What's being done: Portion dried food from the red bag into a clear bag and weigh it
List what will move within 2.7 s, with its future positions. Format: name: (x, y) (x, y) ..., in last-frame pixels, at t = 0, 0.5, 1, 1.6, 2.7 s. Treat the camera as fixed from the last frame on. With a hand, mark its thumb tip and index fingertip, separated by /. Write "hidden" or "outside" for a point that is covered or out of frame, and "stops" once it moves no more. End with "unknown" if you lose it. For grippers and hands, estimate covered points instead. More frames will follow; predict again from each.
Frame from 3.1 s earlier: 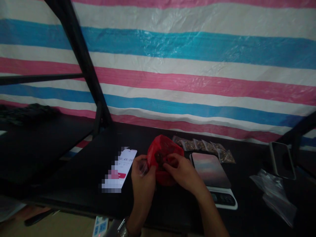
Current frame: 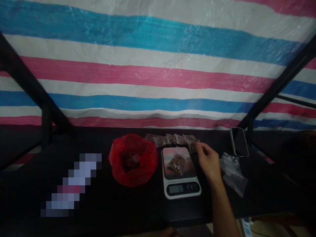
small clear zip bag for dried food: (177, 164) (177, 164) (176, 160) (139, 161) (137, 166)
right hand: (197, 142)/(193, 144) (187, 147)/(185, 148) (183, 151)/(183, 152) (136, 145)/(135, 136) (135, 150)/(132, 144)

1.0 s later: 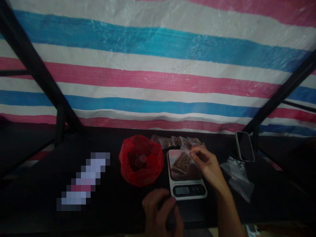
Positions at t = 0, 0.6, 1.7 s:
small clear zip bag for dried food: (182, 162) (147, 162) (144, 166)
right hand: (189, 153)/(189, 154) (144, 146)/(142, 137) (142, 151)/(140, 145)

